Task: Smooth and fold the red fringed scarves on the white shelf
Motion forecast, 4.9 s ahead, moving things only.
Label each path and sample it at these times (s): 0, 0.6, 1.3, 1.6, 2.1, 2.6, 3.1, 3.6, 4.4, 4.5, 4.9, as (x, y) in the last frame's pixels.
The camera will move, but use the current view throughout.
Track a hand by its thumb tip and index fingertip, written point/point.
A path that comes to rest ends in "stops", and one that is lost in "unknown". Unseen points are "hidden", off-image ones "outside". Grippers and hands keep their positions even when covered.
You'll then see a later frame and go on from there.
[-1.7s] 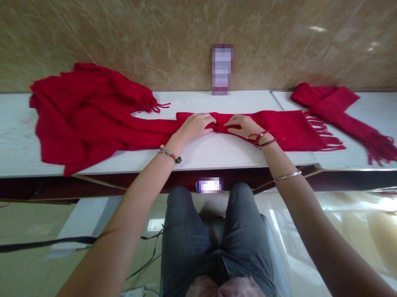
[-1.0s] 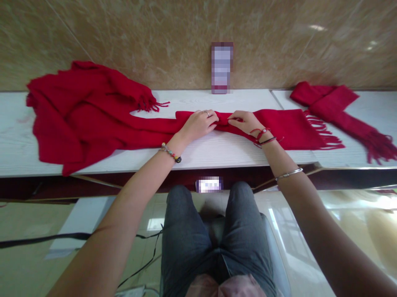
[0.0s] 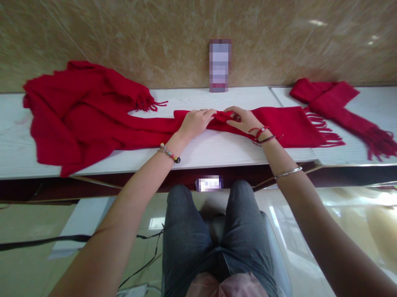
red fringed scarf: (221, 121) (224, 123) (229, 126) stops
left hand: (211, 118)/(214, 113) (206, 122)/(215, 123) (219, 142)/(223, 143) (221, 141)/(224, 144) (225, 147)/(227, 146) (228, 152)/(234, 146) (228, 153)/(235, 139) (229, 147)/(235, 137) (224, 150)/(231, 140) (224, 149)/(230, 139) (218, 132)/(220, 128)
right hand: (227, 124)/(223, 113) (253, 136)/(245, 130) (255, 143)/(248, 145) (257, 142)/(254, 145) (259, 147)/(254, 149) (258, 146)/(254, 150) (259, 147)/(254, 149) (259, 147)/(253, 150) (237, 134)/(234, 124) (235, 135)/(232, 124) (235, 135)/(231, 125)

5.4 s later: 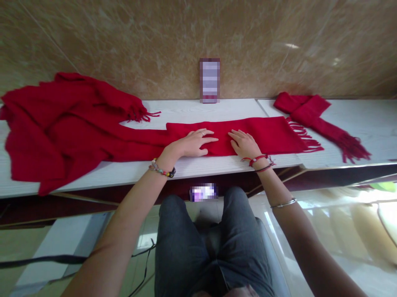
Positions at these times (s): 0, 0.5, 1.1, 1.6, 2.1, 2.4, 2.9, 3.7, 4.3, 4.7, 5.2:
red fringed scarf: (221, 137) (219, 138) (219, 136) (216, 137) (218, 139) (218, 137) (214, 136) stops
left hand: (209, 151)/(217, 140) (214, 157)/(214, 135) (213, 156)/(212, 135) (169, 147)/(183, 135) (159, 149)/(171, 138) (140, 155)/(146, 147) (135, 140)/(142, 137) (157, 145)/(171, 148) (163, 134)/(169, 126) (176, 150)/(180, 147) (176, 133)/(179, 129)
right hand: (232, 140)/(226, 133) (223, 148)/(220, 135) (224, 152)/(216, 152) (223, 148)/(217, 143) (254, 135)/(255, 126) (260, 133)/(261, 125) (225, 143)/(218, 133) (224, 149)/(217, 140) (226, 151)/(216, 141) (228, 144)/(219, 138) (227, 142)/(221, 139)

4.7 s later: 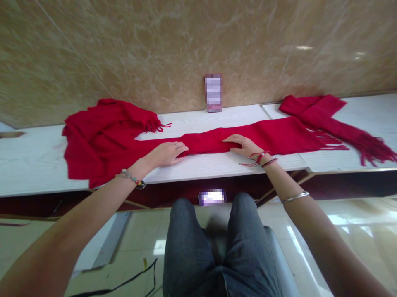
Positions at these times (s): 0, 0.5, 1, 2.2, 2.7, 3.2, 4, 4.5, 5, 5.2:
left hand: (183, 155)/(187, 152) (183, 141)/(186, 137) (193, 153)/(195, 146) (189, 157)/(193, 153) (185, 153)/(188, 154) (185, 159)/(187, 161) (182, 149)/(190, 150) (190, 148)/(192, 150) (193, 149)/(200, 149) (189, 147)/(196, 148)
right hand: (231, 149)/(221, 143) (230, 147)/(224, 144) (230, 147)/(223, 150) (230, 160)/(228, 160) (235, 156)/(232, 156) (238, 154)/(235, 154) (232, 153)/(227, 153) (237, 141)/(234, 142) (228, 153)/(224, 149) (234, 150)/(227, 151)

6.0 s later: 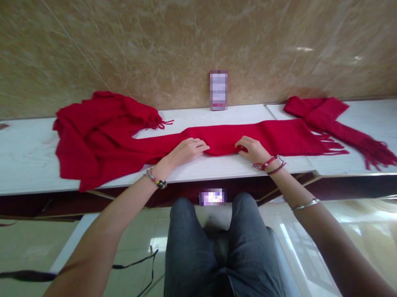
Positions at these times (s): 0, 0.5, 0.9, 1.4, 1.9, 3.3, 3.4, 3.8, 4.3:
left hand: (203, 151)/(208, 149) (209, 146)/(211, 144) (208, 146)/(211, 148) (204, 150)/(214, 151) (207, 155)/(218, 154) (211, 154)/(221, 154) (213, 155)/(221, 154) (216, 151)/(220, 152) (219, 160)/(224, 157)
right hand: (240, 151)/(235, 150) (242, 150)/(236, 150) (235, 149)/(232, 151) (239, 149)/(235, 151) (240, 152)/(236, 156) (239, 153)/(233, 158) (237, 154)/(232, 158) (237, 150)/(233, 154) (236, 138)/(233, 140)

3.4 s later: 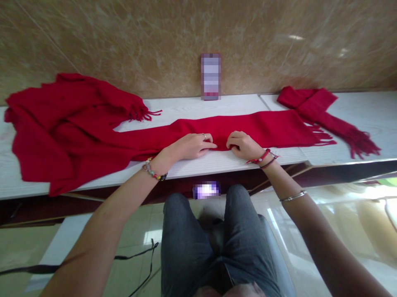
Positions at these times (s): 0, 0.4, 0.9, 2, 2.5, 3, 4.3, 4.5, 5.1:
left hand: (207, 148)/(215, 148) (210, 144)/(214, 145) (213, 154)/(218, 150) (212, 152)/(217, 150) stops
right hand: (232, 147)/(226, 151) (232, 143)/(228, 147) (230, 130)/(228, 132) (202, 113)/(201, 111) (212, 119)/(207, 122) (211, 125)/(209, 129) (211, 120)/(210, 119) (215, 119)/(212, 119) (217, 121)/(214, 123)

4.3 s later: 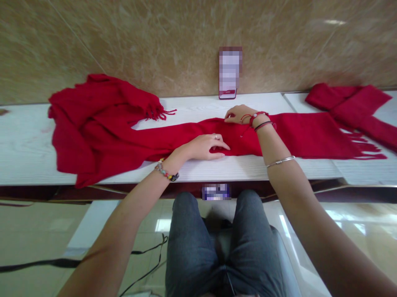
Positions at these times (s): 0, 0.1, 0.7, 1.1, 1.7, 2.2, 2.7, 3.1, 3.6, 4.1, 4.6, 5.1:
red fringed scarf: (230, 136) (230, 136) (230, 138) (229, 139) (229, 134) (229, 132) (227, 134) (229, 134) (231, 134) (236, 134) stops
left hand: (223, 155)/(229, 151) (224, 155)/(229, 151) (224, 155)/(229, 151) (224, 155)/(229, 151) (224, 153)/(229, 150) (223, 167)/(231, 151) (220, 151)/(227, 145) (223, 149)/(228, 144) (222, 152)/(229, 149) (235, 144)/(235, 130) (237, 150)/(236, 131) (241, 158)/(244, 142)

